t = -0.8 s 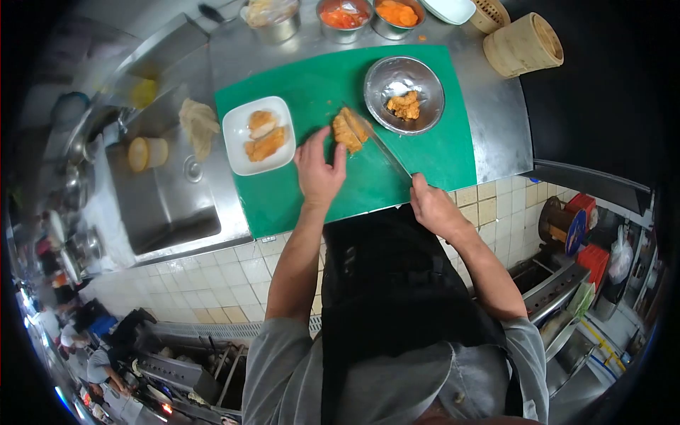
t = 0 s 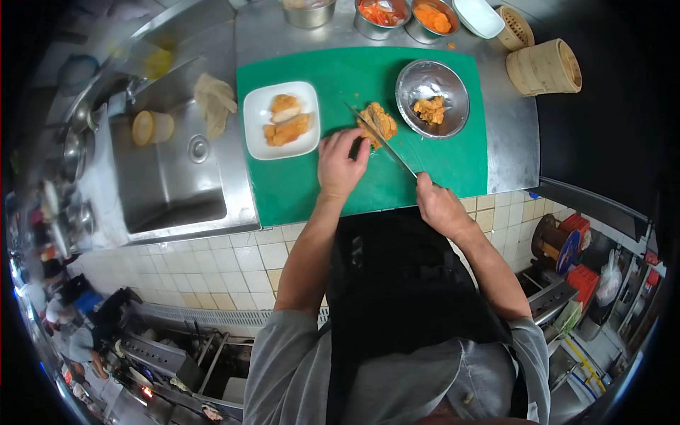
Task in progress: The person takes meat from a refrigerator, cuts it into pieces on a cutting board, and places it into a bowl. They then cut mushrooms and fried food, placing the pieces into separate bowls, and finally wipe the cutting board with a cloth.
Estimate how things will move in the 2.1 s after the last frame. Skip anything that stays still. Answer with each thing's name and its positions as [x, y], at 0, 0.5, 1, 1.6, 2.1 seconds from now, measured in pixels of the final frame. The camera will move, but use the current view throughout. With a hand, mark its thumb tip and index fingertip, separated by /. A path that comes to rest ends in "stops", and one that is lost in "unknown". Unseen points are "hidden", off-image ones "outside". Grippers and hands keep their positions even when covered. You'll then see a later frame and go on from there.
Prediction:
large kitchen knife: [389, 149] [384, 140] [368, 126] [471, 179] [475, 183]
left hand: [367, 141]/[362, 132] [367, 140]/[362, 132] [370, 142]/[364, 133] [411, 132]/[368, 98] [391, 136]/[374, 104]
right hand: [423, 193]/[425, 185] [417, 184]/[418, 176] [406, 172]/[408, 164] [470, 222]/[475, 222] [473, 224]/[476, 222]

